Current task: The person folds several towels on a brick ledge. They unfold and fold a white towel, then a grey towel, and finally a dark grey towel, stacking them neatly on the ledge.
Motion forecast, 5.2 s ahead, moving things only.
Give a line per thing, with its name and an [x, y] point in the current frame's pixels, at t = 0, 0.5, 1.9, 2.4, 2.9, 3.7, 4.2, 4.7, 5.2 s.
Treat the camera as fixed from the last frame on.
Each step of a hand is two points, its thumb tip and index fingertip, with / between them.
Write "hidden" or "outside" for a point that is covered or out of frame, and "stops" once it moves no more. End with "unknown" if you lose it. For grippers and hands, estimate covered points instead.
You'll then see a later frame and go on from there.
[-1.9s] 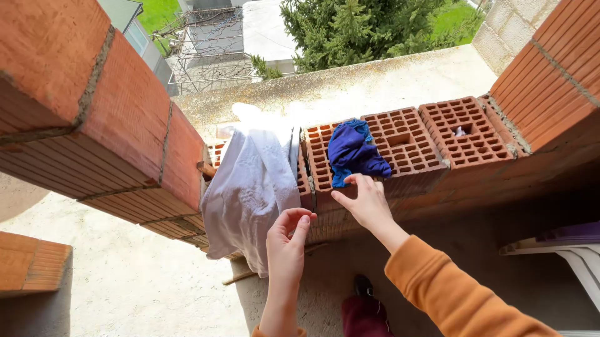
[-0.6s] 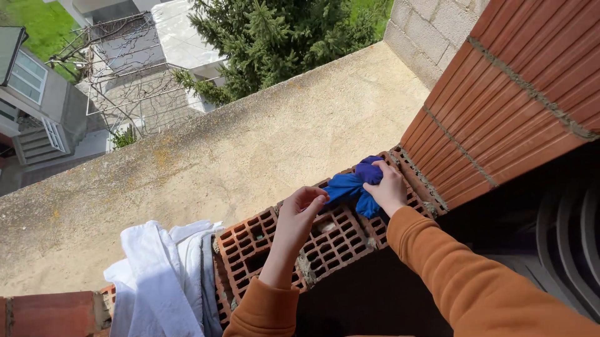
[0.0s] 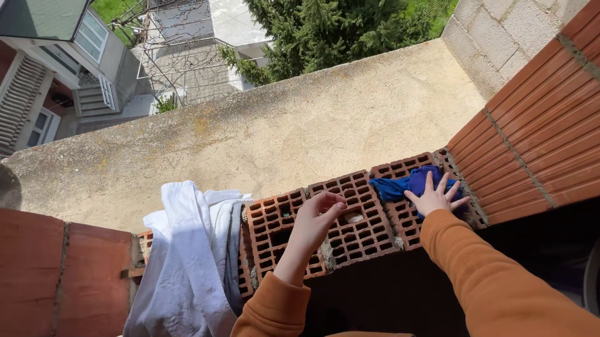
blue and purple crumpled cloth: [419, 187] [430, 196] stops
white floral embossed towel: [186, 262] [191, 251] [240, 233] [284, 82] [316, 172] [329, 224] [326, 233] [322, 241] [328, 221]
left hand: [343, 205]/[347, 201] [210, 254]/[197, 246] [123, 193]/[132, 192] [23, 22]/[44, 15] [242, 228]/[241, 228] [266, 316]/[244, 285] outside [231, 285]/[234, 279] [234, 206]/[237, 208]
right hand: [408, 191]/[429, 174] [231, 226]/[241, 204] [286, 144]/[286, 158] outside [403, 165]/[403, 173] [410, 270]/[412, 253] [427, 312]/[427, 302] [413, 260]/[419, 252] [395, 178]/[400, 172]

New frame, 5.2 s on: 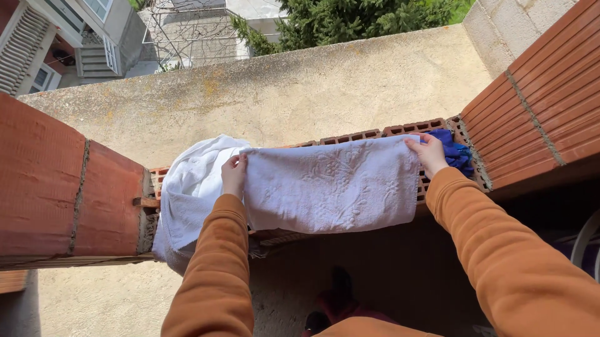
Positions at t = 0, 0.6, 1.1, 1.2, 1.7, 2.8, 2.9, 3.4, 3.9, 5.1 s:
white floral embossed towel: [330, 185] [327, 184] [324, 190] [324, 190] [323, 190] [314, 187] [318, 188] [298, 107] [299, 78] [308, 181]
left hand: [242, 154]/[245, 157] [261, 178]/[266, 192] [257, 217]/[255, 226] [252, 216]/[253, 227] [249, 221]/[248, 232] [275, 191]/[278, 179] [276, 188]/[281, 174] [221, 108]/[219, 94] [254, 91]/[255, 67] [273, 182]/[273, 181]
right hand: [404, 139]/[409, 134] [392, 150]/[397, 153] [386, 199]/[393, 197] [392, 203]/[399, 202] [396, 204]/[406, 206] [286, 159]/[284, 134] [287, 153]/[279, 134] [307, 64]/[298, 50] [344, 67]/[337, 44] [336, 161]/[340, 163]

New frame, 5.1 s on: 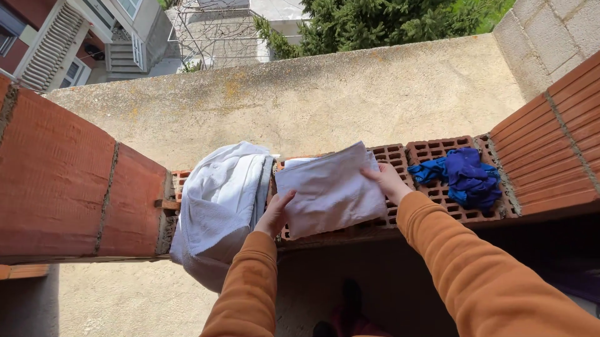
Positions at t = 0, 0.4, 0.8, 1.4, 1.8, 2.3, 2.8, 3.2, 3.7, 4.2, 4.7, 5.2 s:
light grey towel with embossed lettering: [216, 213] [216, 213] [216, 213] [216, 213] [216, 213] [216, 213] [216, 226] [230, 242] [229, 237] [230, 222] [250, 193] [255, 169]
left hand: [296, 190]/[295, 189] [294, 183]/[288, 184] [307, 187]/[304, 172] [317, 184]/[295, 170] [305, 204]/[288, 189] [239, 231]/[198, 218] [213, 188]/[217, 194] [227, 203]/[216, 173] [174, 166]/[178, 158] [225, 122]/[219, 113] [209, 116]/[213, 119] [153, 65]/[147, 64]
right hand: [360, 172]/[363, 174] [363, 167]/[367, 173] [360, 166]/[364, 154] [323, 178]/[339, 154] [340, 184]/[362, 163] [312, 197]/[319, 172] [208, 227]/[213, 202] [241, 181]/[239, 180] [269, 166]/[261, 165] [215, 121]/[216, 123] [316, 60]/[313, 72] outside

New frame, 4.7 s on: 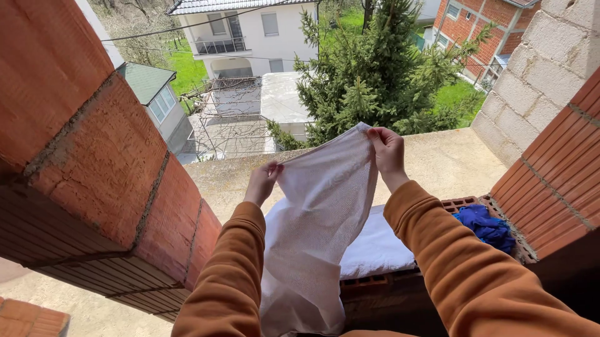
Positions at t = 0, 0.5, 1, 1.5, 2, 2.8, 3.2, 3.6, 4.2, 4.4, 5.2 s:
light grey towel with embossed lettering: [314, 225] [320, 203] [327, 200] [346, 223] [357, 228] [343, 233] [340, 233] [334, 215] [398, 267] [411, 287] [389, 286]
left hand: [285, 169]/[286, 172] [263, 133]/[257, 133] [219, 132]/[216, 124] [329, 124]/[319, 123] [358, 123]/[356, 118] [339, 149]/[339, 129] [301, 171]/[298, 161] [284, 144]/[277, 134] [299, 210]/[315, 219] [289, 243]/[309, 241] [321, 229]/[314, 219]
right hand: [368, 127]/[366, 134] [429, 81]/[426, 88] [451, 97]/[448, 105] [368, 123]/[368, 125] [355, 122]/[355, 124] [354, 128]/[350, 131] [376, 129]/[370, 129] [420, 119]/[417, 115] [516, 180]/[519, 179] [547, 199]/[546, 196] [492, 190]/[485, 184]

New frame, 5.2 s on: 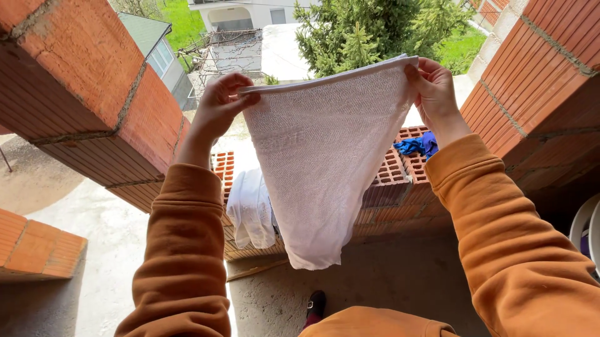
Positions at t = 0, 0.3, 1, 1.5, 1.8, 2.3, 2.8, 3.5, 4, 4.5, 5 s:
light grey towel with embossed lettering: [321, 154] [318, 139] [317, 140] [319, 167] [321, 173] [323, 174] [325, 174] [322, 171] [326, 158] [340, 119] [338, 133]
left hand: [259, 98]/[252, 89] [267, 71]/[263, 64] [286, 72]/[283, 71] [286, 128]/[271, 128] [284, 186]/[276, 186] [287, 148]/[282, 160] [292, 148]/[288, 148] [297, 152]/[290, 142] [290, 140]/[289, 136] [298, 87]/[296, 79] [301, 80]/[299, 74]
right hand: [407, 67]/[403, 63] [397, 50]/[394, 53] [368, 67]/[369, 67] [356, 127]/[367, 132] [353, 173]/[363, 176] [354, 156]/[361, 167] [349, 144]/[360, 150] [350, 153]/[353, 150] [360, 138]/[364, 130] [381, 83]/[388, 70] [371, 84]/[380, 77]

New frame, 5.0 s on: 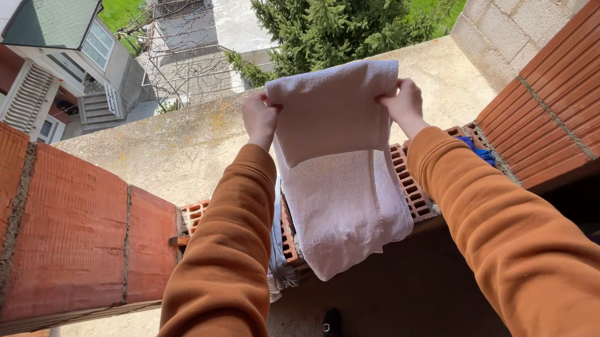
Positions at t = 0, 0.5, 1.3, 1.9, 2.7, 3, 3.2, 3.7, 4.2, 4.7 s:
light grey towel with embossed lettering: [337, 164] [340, 156] [349, 209] [354, 212] [346, 170] [346, 198] [340, 196] stops
left hand: [281, 107]/[277, 99] [278, 84]/[279, 81] [307, 259]/[311, 251] [348, 234]/[318, 235] [317, 208]/[306, 192] [315, 230]/[305, 226] [305, 212]/[290, 197] [330, 208]/[311, 192] [319, 174]/[301, 166] [298, 201]/[283, 193]
right hand: [376, 101]/[387, 89] [378, 80]/[385, 71] [422, 225]/[402, 218] [396, 251]/[363, 282] [393, 192]/[397, 190] [407, 207]/[411, 212] [399, 198]/[408, 186] [344, 210]/[358, 189] [335, 170]/[343, 151] [354, 167]/[372, 151]

